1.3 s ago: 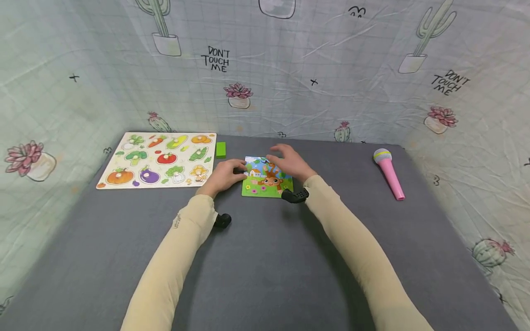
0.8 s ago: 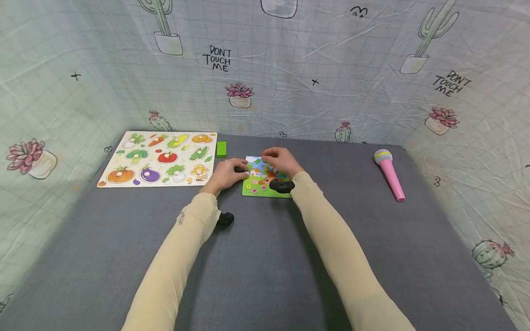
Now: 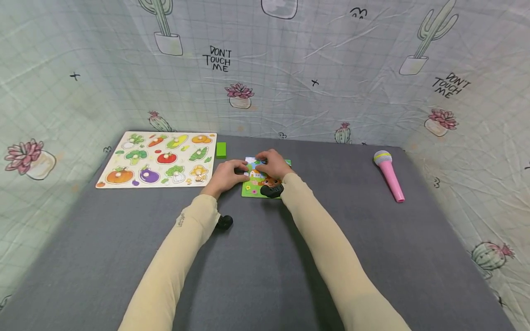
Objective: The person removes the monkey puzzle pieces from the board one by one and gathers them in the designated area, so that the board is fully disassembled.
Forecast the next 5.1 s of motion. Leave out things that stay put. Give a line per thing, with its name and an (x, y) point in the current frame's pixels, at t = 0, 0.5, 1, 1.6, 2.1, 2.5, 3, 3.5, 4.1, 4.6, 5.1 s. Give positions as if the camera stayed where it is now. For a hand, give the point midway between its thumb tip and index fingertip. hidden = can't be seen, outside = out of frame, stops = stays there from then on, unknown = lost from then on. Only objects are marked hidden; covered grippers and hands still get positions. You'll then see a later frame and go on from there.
jigsaw piece with green tree and sky: (253, 163) (254, 162) (252, 163) (277, 151) (308, 155) (302, 160) stops
right hand: (254, 163) (253, 161) (250, 164) (276, 150) (308, 153) (303, 159) (303, 160) (300, 161) (299, 160) (299, 161) (285, 153)

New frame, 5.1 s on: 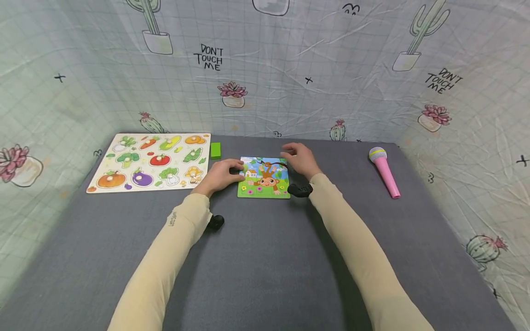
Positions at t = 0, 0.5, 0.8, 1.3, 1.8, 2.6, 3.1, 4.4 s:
jigsaw piece with monkey body and sky: (264, 164) (264, 164) (264, 164) (264, 164) (262, 163) (264, 164) (267, 163) (313, 158)
right hand: (280, 152) (257, 162) (254, 165) (253, 166) (254, 165) (261, 166) (261, 162) (314, 155)

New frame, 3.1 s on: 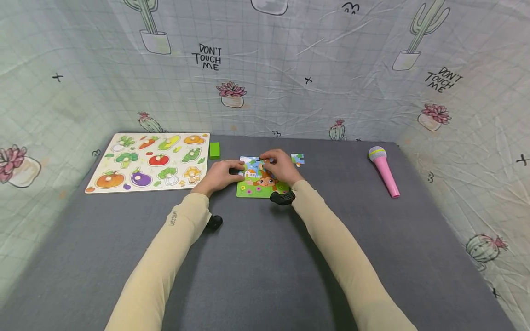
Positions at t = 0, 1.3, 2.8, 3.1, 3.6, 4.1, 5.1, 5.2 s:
jigsaw piece with monkey body and sky: (266, 163) (312, 158) stops
right hand: (260, 161) (313, 155) (314, 160) (307, 156) (273, 163) (270, 167) stops

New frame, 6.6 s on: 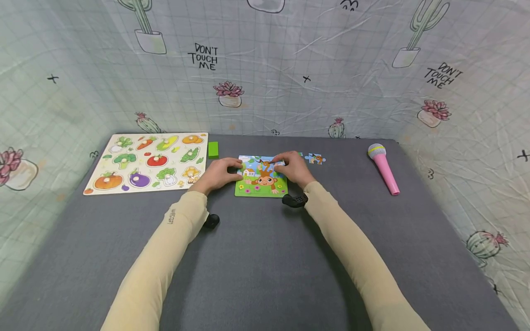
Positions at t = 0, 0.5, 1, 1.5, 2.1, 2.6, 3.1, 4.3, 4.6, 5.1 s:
jigsaw piece with branch and sky: (279, 164) (285, 162) (319, 150) (340, 159) stops
right hand: (272, 165) (278, 161) (315, 150) (337, 157) (335, 159) (334, 160) (333, 160) (248, 169) (249, 171) (247, 174)

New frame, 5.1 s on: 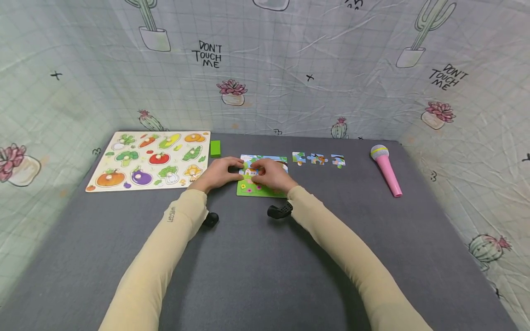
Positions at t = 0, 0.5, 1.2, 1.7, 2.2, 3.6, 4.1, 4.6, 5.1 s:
jigsaw piece with little house: (248, 173) (249, 172) (250, 172) (250, 173) (250, 172) (297, 168) stops
right hand: (249, 173) (247, 173) (247, 175) (247, 176) (249, 175) (297, 169) (300, 171) stops

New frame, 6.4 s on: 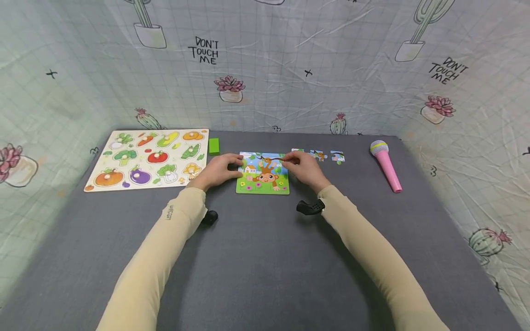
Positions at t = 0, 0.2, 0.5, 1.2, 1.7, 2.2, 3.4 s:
right hand: (282, 162) (269, 164) (263, 166) (258, 170) stops

